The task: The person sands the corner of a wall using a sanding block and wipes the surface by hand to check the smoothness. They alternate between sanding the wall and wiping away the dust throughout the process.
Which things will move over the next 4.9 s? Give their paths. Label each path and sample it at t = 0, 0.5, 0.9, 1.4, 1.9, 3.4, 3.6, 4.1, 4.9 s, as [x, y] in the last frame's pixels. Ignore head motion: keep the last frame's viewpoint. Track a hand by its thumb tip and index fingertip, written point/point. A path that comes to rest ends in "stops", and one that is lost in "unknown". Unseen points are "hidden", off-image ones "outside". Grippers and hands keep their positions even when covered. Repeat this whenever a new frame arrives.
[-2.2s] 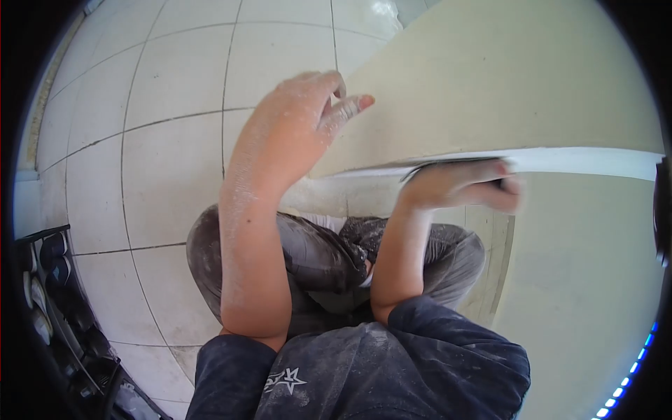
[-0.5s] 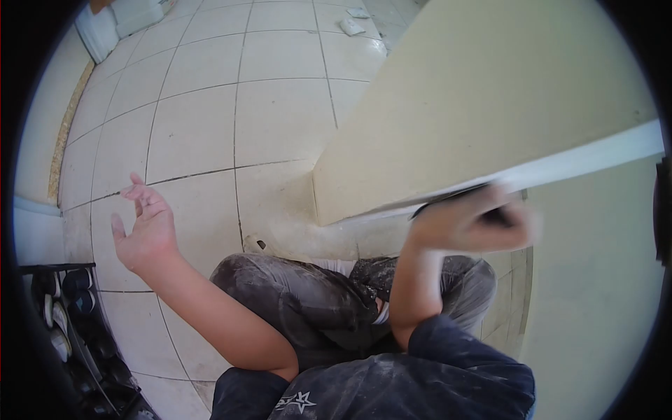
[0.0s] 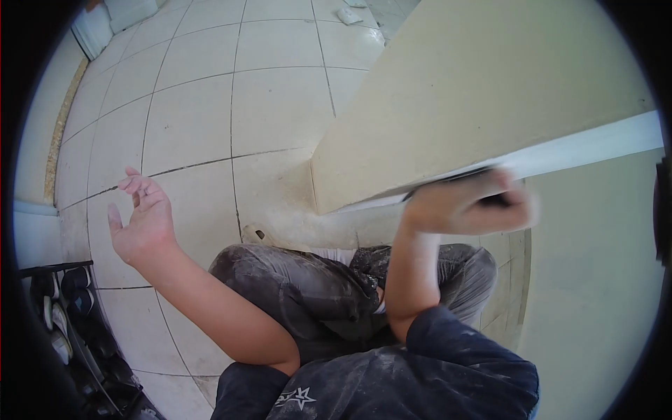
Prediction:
dark sanding block with sandpaper: [467, 182] [536, 168] [434, 193] [418, 198] [454, 190] [497, 175] [459, 185] [441, 193] [521, 179]
left hand: [112, 205]/[126, 174] [113, 196]/[127, 166] [118, 195]/[130, 168] [120, 191]/[131, 173] [122, 191]/[132, 180] [119, 197]/[127, 194] [119, 197]/[127, 195] [124, 191]/[133, 185] [118, 192]/[127, 188]
right hand: [500, 172]/[495, 187] [581, 165]/[562, 172] [475, 185]/[479, 198] [461, 190]/[464, 190] [484, 179]/[491, 173] [548, 171]/[537, 171] [504, 182]/[508, 186] [495, 193]/[493, 188] [557, 174]/[555, 186]

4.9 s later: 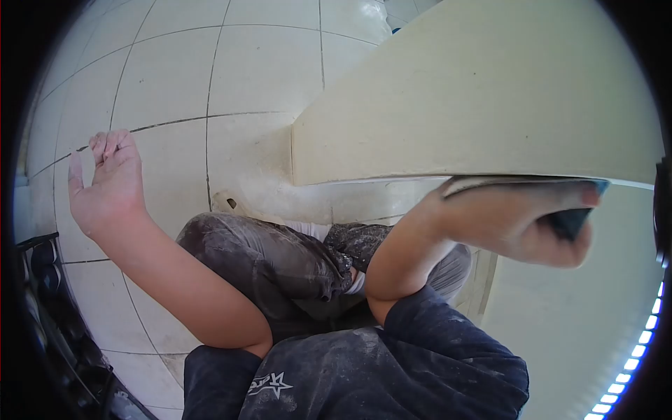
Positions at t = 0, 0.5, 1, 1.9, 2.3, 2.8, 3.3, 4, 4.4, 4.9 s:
dark sanding block with sandpaper: [541, 186] [521, 230] [458, 206] [585, 173] [465, 174] [516, 176] [504, 175] [580, 179] [526, 177] [554, 179]
left hand: [80, 154]/[89, 149] [261, 58]/[218, 18] [439, 169]/[396, 54] [443, 197]/[443, 71] stops
right hand: [582, 192]/[569, 200] [544, 226]/[546, 238] [479, 198]/[467, 198] [619, 178]/[596, 191] [498, 171]/[495, 188] [564, 182]/[549, 182] [546, 180]/[526, 180] [624, 191]/[604, 189] [579, 187]/[559, 182] [594, 187]/[574, 186]

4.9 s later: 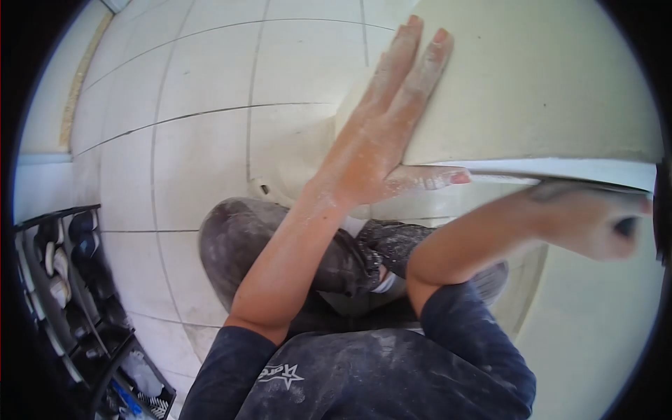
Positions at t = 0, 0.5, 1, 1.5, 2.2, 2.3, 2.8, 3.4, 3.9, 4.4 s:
dark sanding block with sandpaper: [598, 189] [597, 186] [603, 180] [576, 182] [501, 179] [490, 177] [436, 187] [563, 174] [590, 176] [563, 176]
right hand: [643, 205]/[621, 201] [640, 195]/[614, 206] [640, 195]/[621, 209] [626, 192]/[599, 196] [559, 181]/[545, 199] [557, 178]/[541, 195] [489, 175]/[484, 186] [615, 187]/[587, 199] [629, 173]/[611, 209] [597, 176]/[584, 196]

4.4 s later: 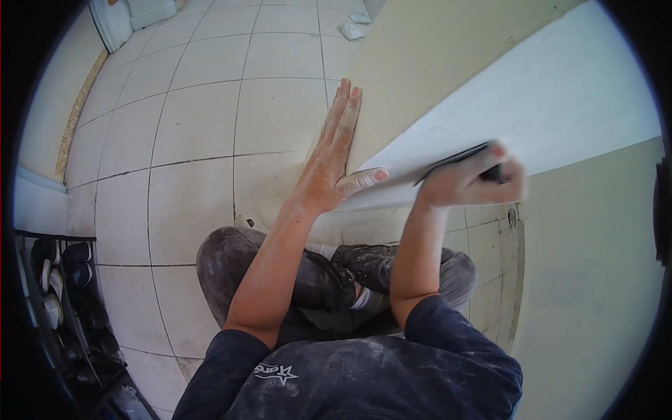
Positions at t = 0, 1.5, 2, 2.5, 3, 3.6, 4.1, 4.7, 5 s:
dark sanding block with sandpaper: [462, 157] [551, 126] [553, 132] [492, 149] [475, 147] [433, 167] [397, 178] [521, 221] [504, 240]
right hand: [489, 147]/[487, 167] [581, 114]/[570, 144] [584, 120]/[567, 148] [524, 136]/[515, 162] [502, 134]/[494, 161] [462, 151]/[462, 174] [429, 163]/[431, 181] [534, 213]/[530, 226] [522, 231]/[512, 232]

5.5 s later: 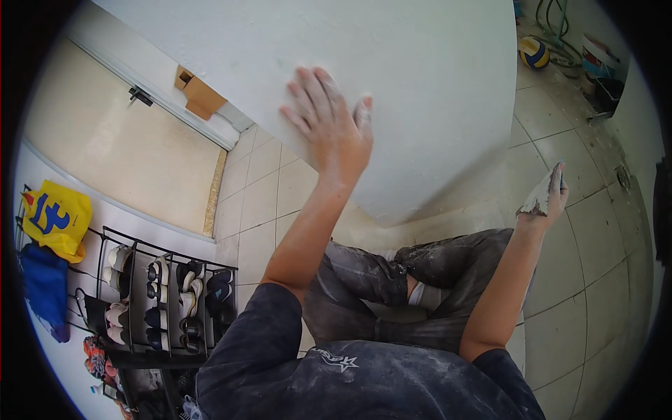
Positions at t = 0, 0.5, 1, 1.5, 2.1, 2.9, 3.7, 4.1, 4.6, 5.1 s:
dark sanding block with sandpaper: [542, 193] [537, 179] [386, 154] [386, 156] [397, 132] [388, 133] [451, 170] [395, 146] [367, 107] [363, 135]
left hand: [372, 106]/[320, 74] [418, 226]/[427, 202] [436, 240]/[444, 223] [433, 236]/[442, 220] [435, 240]/[439, 241] stops
right hand: [559, 166]/[555, 173] [551, 156]/[551, 169] [388, 143]/[401, 149] [386, 125]/[411, 131] [387, 108]/[410, 110] [369, 109]/[400, 113] [485, 126]/[454, 122] [396, 130]/[421, 127] [354, 90]/[386, 97] [361, 110]/[382, 114]

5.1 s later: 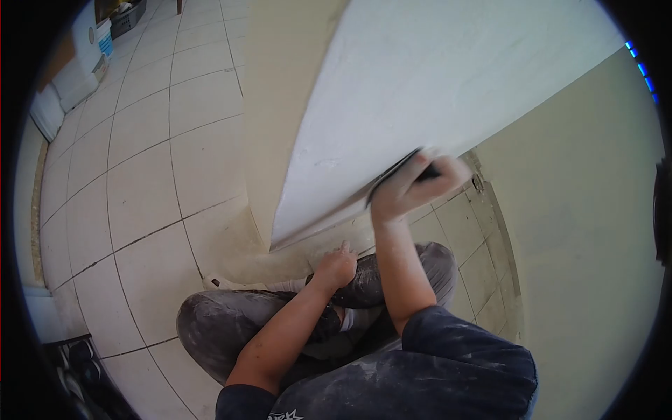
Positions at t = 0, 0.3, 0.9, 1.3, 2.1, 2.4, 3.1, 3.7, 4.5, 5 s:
dark sanding block with sandpaper: [399, 170] [451, 126] [392, 176] [442, 139] [518, 78] [405, 160] [466, 119] [525, 195] [525, 231] [523, 224]
left hand: [351, 260]/[349, 260] [351, 260]/[350, 257] [352, 260]/[351, 255] [351, 258]/[351, 246] [351, 262]/[352, 251] [351, 259]/[352, 249] [352, 258]/[350, 251] [355, 260]/[359, 247] [391, 177]/[424, 149] [399, 166]/[433, 124]
right hand: [430, 142]/[440, 154] [479, 97]/[484, 122] [424, 149]/[430, 165] [470, 119]/[467, 140] [539, 58]/[539, 92] [442, 123]/[451, 147] [492, 76]/[504, 113] [553, 170]/[550, 171] [545, 231]/[535, 234] [542, 225]/[532, 230]

